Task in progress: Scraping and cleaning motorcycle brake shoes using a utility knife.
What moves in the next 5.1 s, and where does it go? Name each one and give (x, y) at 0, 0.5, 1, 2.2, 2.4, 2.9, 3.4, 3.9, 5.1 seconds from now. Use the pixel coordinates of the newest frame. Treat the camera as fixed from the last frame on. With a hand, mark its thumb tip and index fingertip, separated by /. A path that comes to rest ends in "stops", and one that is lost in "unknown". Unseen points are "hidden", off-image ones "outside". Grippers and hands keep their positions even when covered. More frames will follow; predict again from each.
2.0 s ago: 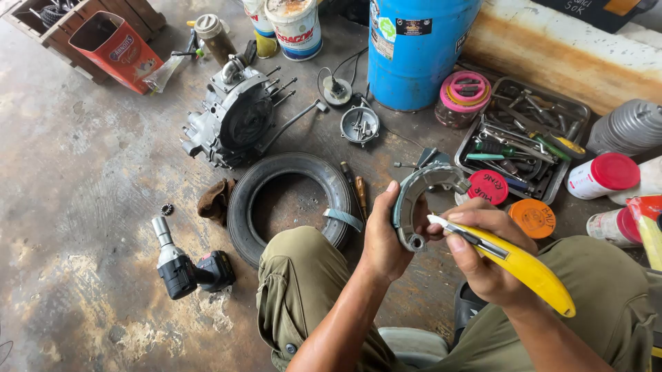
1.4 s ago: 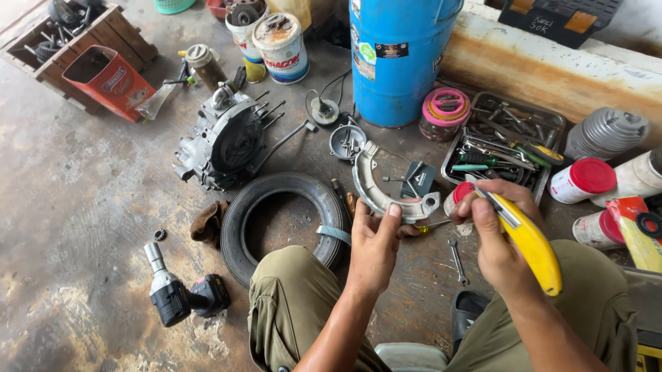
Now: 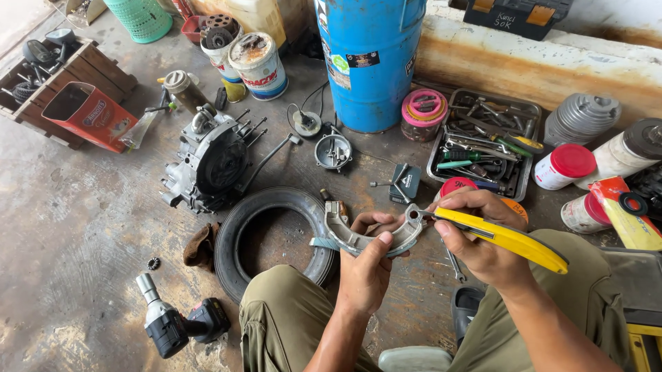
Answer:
yellow utility knife: (502, 237) (502, 241) (504, 250) (499, 259) (497, 259) (498, 259) (499, 257) (499, 257) (472, 244)
left hand: (386, 239)/(384, 219) (388, 243)/(381, 237) (385, 244)/(379, 237) (384, 243)/(375, 240) (384, 243)/(375, 239) (384, 244)/(375, 239) (384, 244)/(376, 241) (382, 244)/(374, 240) (391, 236)/(379, 221)
right hand: (440, 230)/(447, 207) (438, 230)/(447, 219) (441, 235)/(454, 223) (437, 236)/(450, 224) (435, 237)/(450, 227) (437, 237)/(451, 223) (437, 238)/(449, 226) (436, 240)/(447, 228) (425, 223)/(427, 197)

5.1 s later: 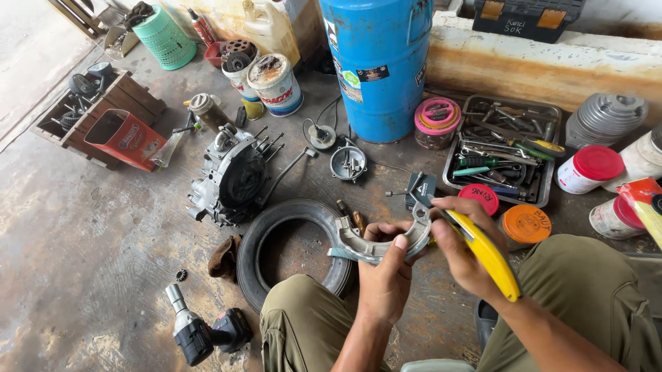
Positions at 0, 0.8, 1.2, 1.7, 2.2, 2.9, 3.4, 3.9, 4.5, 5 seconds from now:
grey curved brake shoe: (383, 251) (414, 253) (419, 260) (415, 260) (418, 262) (425, 265) (429, 271) (427, 270) (429, 269) (416, 247)
yellow utility knife: (483, 250) (478, 243) (476, 243) (460, 255) (472, 245) (481, 240) (479, 246) (479, 249) (482, 246) (465, 256)
left hand: (401, 243)/(389, 229) (406, 225)/(407, 210) (407, 228)/(413, 219) (405, 239)/(401, 226) (403, 237)/(398, 230) (410, 238)/(409, 221) (409, 240)/(413, 232) (406, 240)/(411, 233) (411, 233)/(409, 227) (408, 231)/(404, 226)
right hand: (435, 229)/(436, 204) (419, 237)/(434, 203) (418, 235)/(433, 205) (413, 248)/(422, 214) (418, 243)/(428, 208) (425, 241)/(432, 207) (426, 242)/(432, 209) (426, 243)/(431, 209) (424, 240)/(433, 207) (415, 243)/(427, 209)

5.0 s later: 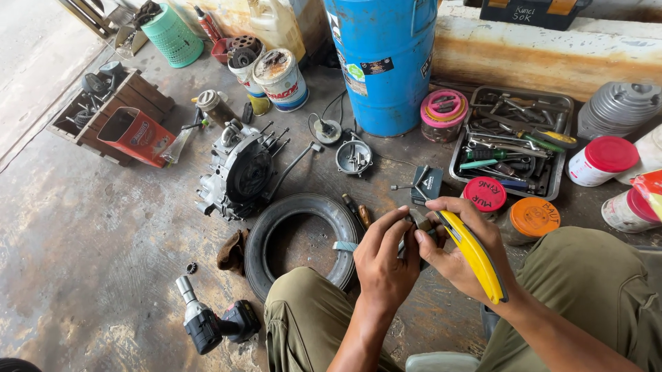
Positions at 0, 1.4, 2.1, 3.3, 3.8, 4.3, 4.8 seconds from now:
grey curved brake shoe: (421, 243) (432, 261) (417, 247) (438, 262) (432, 257) (423, 232) (423, 242)
yellow utility knife: (472, 252) (491, 236) (477, 269) (499, 234) (489, 237) (476, 247) (473, 246)
left hand: (412, 227)/(408, 221) (403, 228)/(398, 215) (401, 233)/(400, 215) (386, 231)/(381, 221) (419, 228)/(411, 218) (415, 226)/(408, 220) (412, 228)/(406, 219)
right hand: (420, 239)/(432, 204) (436, 239)/(439, 206) (424, 252)/(431, 221) (437, 235)/(443, 202) (431, 233)/(442, 202) (421, 234)/(439, 205) (420, 236)/(434, 207)

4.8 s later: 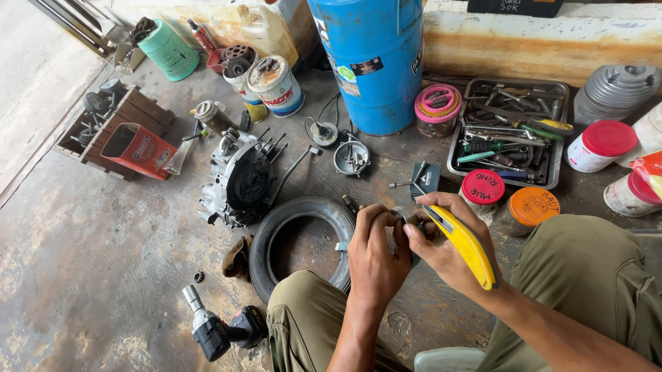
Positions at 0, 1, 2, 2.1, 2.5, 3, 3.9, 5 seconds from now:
grey curved brake shoe: (413, 240) (426, 267) (449, 273) (446, 272) (452, 264) (431, 265) (405, 302) (381, 291)
yellow utility knife: (462, 241) (474, 223) (459, 218) (461, 216) (486, 215) (512, 222) (462, 187) (468, 189)
left hand: (401, 226)/(393, 218) (400, 240)/(398, 213) (413, 240)/(406, 244) (411, 236)/(405, 239) (414, 243)/(405, 208) (395, 233)/(397, 219) (416, 258)/(427, 238) (402, 245)/(420, 220)
right hand: (409, 234)/(421, 204) (421, 233)/(421, 201) (419, 229)/(419, 206) (420, 225)/(420, 202) (427, 219)/(429, 192) (465, 196)/(452, 191) (439, 232)/(423, 229) (439, 229)/(441, 212)

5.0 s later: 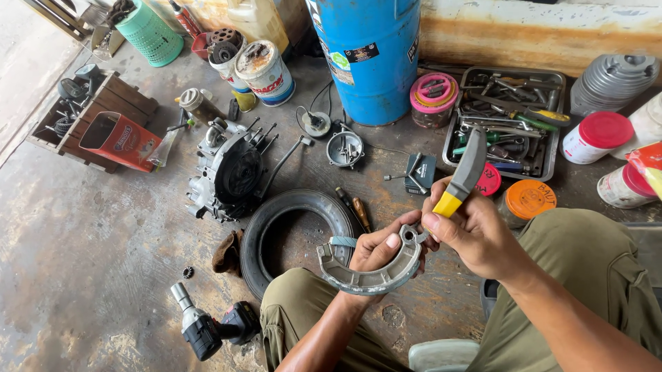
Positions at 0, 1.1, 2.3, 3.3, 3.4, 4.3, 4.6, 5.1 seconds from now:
grey curved brake shoe: (374, 281) (376, 281) (373, 269) (372, 267) (370, 266) (397, 242) (390, 263) (400, 257)
yellow utility knife: (463, 178) (453, 178) (463, 178) (515, 184) (511, 197) (429, 241) (434, 245) (460, 210)
left hand: (395, 235)/(414, 210) (400, 239)/(413, 212) (390, 229)/(404, 204) (386, 224)/(401, 198) (382, 223)/(397, 201) (393, 219)/(400, 206) (391, 221)/(400, 207) (388, 225)/(396, 201)
right hand: (434, 219)/(435, 201) (426, 224)/(424, 205) (423, 220)/(428, 204) (453, 196)/(456, 179) (444, 208)/(444, 194) (405, 223)/(408, 223) (408, 222)/(409, 224) (426, 209)/(428, 218)

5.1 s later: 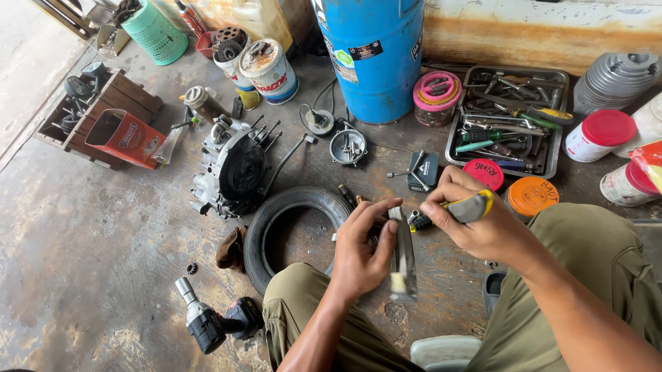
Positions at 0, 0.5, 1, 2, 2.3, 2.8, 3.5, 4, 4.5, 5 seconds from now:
grey curved brake shoe: (403, 254) (415, 264) (423, 258) (420, 259) (409, 268) (397, 258) (395, 216) (385, 214) (385, 222) (396, 231)
yellow utility knife: (463, 208) (443, 200) (431, 200) (428, 197) (432, 190) (441, 190) (436, 197) (414, 210) (417, 208) (428, 200)
left hand: (391, 223)/(399, 199) (398, 223)/(402, 201) (406, 226)/(411, 206) (399, 221)/(407, 204) (401, 224)/(408, 202) (382, 221)/(394, 202) (379, 219)/(375, 195) (371, 201)/(374, 202) (366, 207)/(372, 208) (342, 206)/(354, 214)
right hand: (429, 207)/(431, 215) (413, 222)/(409, 215) (414, 216)/(417, 218) (412, 210)/(417, 216) (417, 222)/(418, 222) (433, 216)/(428, 222) (413, 216)/(414, 199) (393, 217)/(402, 207) (396, 218)/(397, 209) (410, 217)/(408, 206)

